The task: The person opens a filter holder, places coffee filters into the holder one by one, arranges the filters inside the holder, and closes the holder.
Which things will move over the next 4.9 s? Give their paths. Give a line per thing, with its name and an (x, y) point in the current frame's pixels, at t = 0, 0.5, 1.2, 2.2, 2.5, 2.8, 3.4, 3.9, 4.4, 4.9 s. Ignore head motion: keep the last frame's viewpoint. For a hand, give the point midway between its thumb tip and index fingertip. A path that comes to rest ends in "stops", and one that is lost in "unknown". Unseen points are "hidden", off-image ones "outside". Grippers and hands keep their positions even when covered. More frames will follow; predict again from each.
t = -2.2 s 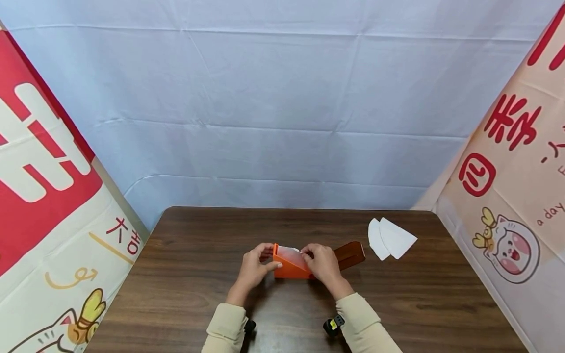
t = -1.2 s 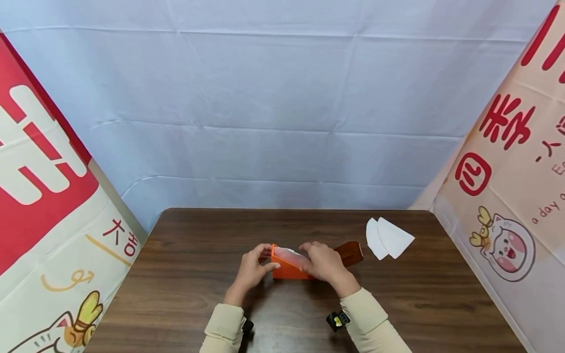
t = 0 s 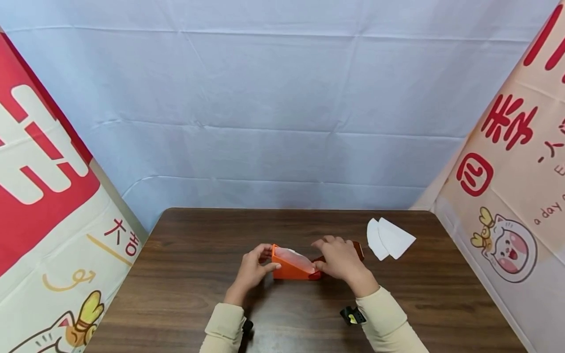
white paper coffee filter: (376, 240) (376, 240) (376, 240) (376, 240) (376, 240) (376, 240) (376, 240) (376, 240) (368, 233) (368, 232)
right hand: (319, 255) (329, 246) (346, 237) (365, 231) (369, 232) (376, 233) (379, 238) (378, 243) stops

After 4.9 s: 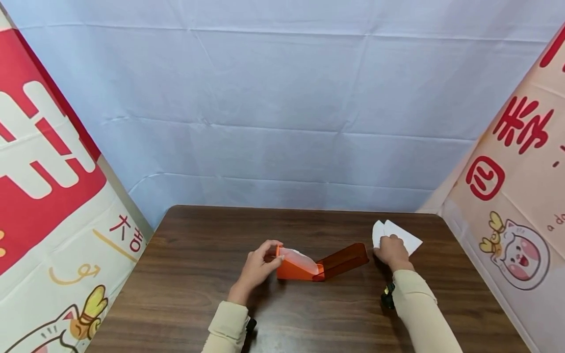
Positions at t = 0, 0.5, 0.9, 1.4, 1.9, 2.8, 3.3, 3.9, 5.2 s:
white paper coffee filter: (379, 234) (378, 234) (376, 231) (375, 229) (369, 233) (371, 229) (376, 225) (376, 225) (364, 218)
right hand: (385, 249) (384, 251) (382, 248) (387, 243) (389, 242) (392, 238) (399, 235) (398, 234) (390, 228)

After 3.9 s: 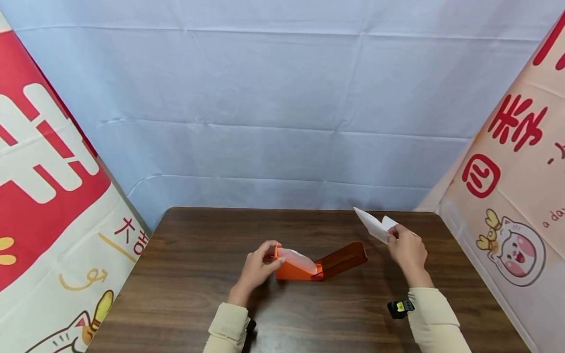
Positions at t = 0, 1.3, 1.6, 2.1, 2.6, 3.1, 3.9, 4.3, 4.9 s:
white paper coffee filter: (373, 226) (359, 221) (355, 222) (345, 223) (336, 227) (328, 232) (316, 240) (311, 243) (308, 248)
right hand: (396, 234) (387, 228) (384, 229) (375, 231) (365, 232) (358, 237) (347, 241) (342, 244) (338, 247)

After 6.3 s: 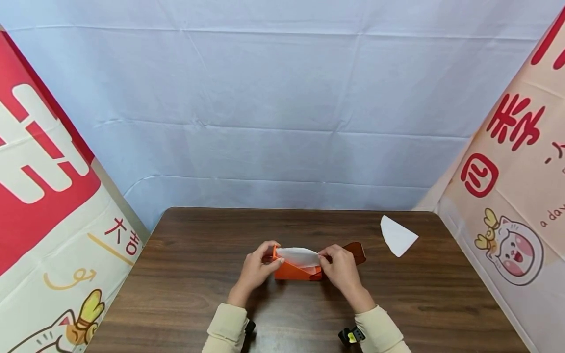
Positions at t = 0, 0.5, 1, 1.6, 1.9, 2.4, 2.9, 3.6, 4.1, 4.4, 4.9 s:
right hand: (325, 257) (323, 258) (322, 260) (318, 262) (317, 263) (316, 262) (309, 264) (312, 274) (329, 263) (337, 258) (347, 253)

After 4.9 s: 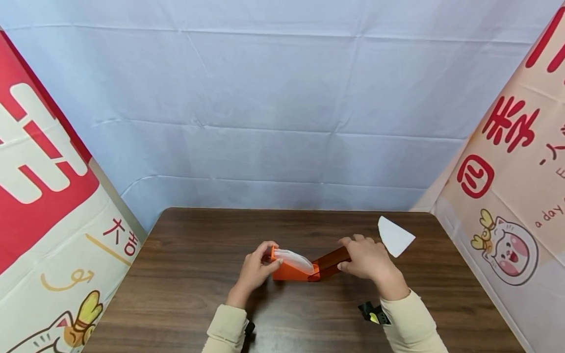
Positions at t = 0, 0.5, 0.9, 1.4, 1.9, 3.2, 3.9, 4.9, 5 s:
right hand: (345, 254) (355, 253) (363, 253) (373, 252) (380, 252) (390, 249) (392, 249) stops

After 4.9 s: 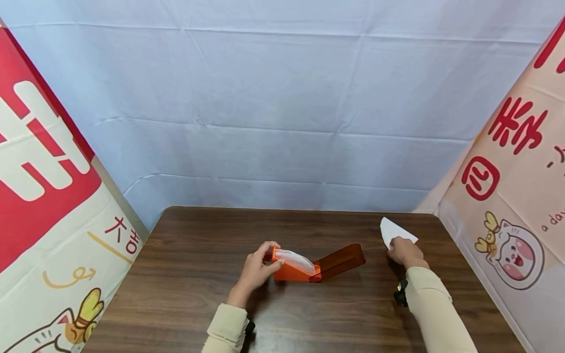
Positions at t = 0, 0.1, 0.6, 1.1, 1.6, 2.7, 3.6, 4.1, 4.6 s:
white paper coffee filter: (397, 233) (398, 233) (400, 233) (399, 234) (396, 235) (383, 231) (385, 228) stops
right hand: (398, 250) (398, 251) (400, 251) (400, 253) (401, 251) (406, 238) (408, 230) stops

